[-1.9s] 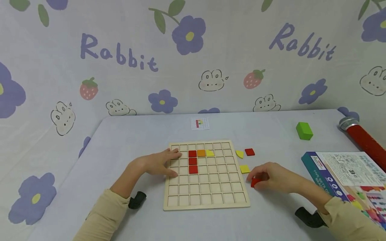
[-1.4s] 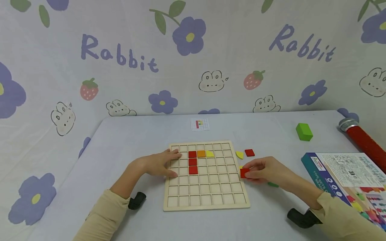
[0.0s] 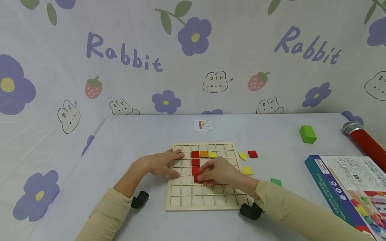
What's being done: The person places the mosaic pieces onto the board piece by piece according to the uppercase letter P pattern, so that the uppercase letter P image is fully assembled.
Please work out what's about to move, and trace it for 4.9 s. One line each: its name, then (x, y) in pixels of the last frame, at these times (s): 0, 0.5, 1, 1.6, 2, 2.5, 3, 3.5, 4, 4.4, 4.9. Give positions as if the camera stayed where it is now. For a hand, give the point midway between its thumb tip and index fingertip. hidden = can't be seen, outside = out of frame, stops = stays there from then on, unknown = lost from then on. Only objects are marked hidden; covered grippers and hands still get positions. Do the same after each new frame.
red square tile: (253, 154) (253, 154) (253, 154) (253, 154) (253, 154) (255, 154) (261, 146) (248, 154) (229, 169) (214, 181) (200, 187)
right hand: (200, 171) (199, 171) (216, 157) (242, 135) (244, 141) (249, 149) (255, 144) (245, 150) (229, 163) (215, 174) (202, 178)

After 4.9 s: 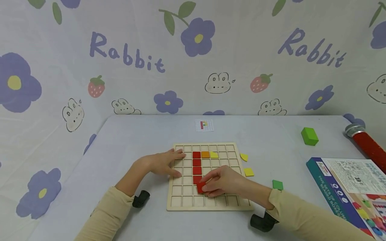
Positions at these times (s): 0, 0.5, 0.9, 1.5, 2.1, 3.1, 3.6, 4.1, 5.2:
green square tile: (277, 185) (277, 185) (277, 185) (277, 185) (277, 185) (278, 183) (271, 173) (247, 172) (210, 169)
right hand: (204, 179) (201, 182) (201, 180) (223, 172) (254, 158) (267, 176) (266, 167) (244, 165) (211, 162)

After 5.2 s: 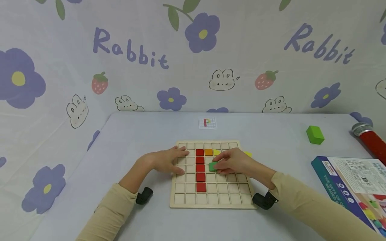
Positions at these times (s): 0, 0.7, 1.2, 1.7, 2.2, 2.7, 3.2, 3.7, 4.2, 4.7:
yellow quarter-circle tile: (249, 154) (249, 154) (249, 154) (249, 154) (249, 154) (247, 154) (248, 154) (250, 148) (245, 152) (237, 158)
right hand: (215, 160) (215, 159) (232, 151) (246, 144) (247, 146) (244, 150) (244, 150) (246, 147) (243, 148) (236, 153)

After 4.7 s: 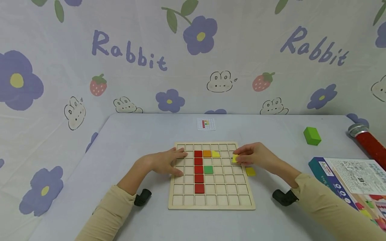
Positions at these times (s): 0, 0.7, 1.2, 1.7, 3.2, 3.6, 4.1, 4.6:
yellow quarter-circle tile: (235, 159) (220, 167) stops
yellow square tile: (250, 171) (250, 171) (250, 171) (250, 171) (256, 166) (247, 161) (227, 159) (218, 160)
right hand: (234, 154) (219, 160) (220, 161) (222, 157) (250, 162) (244, 156) (227, 153) (221, 155)

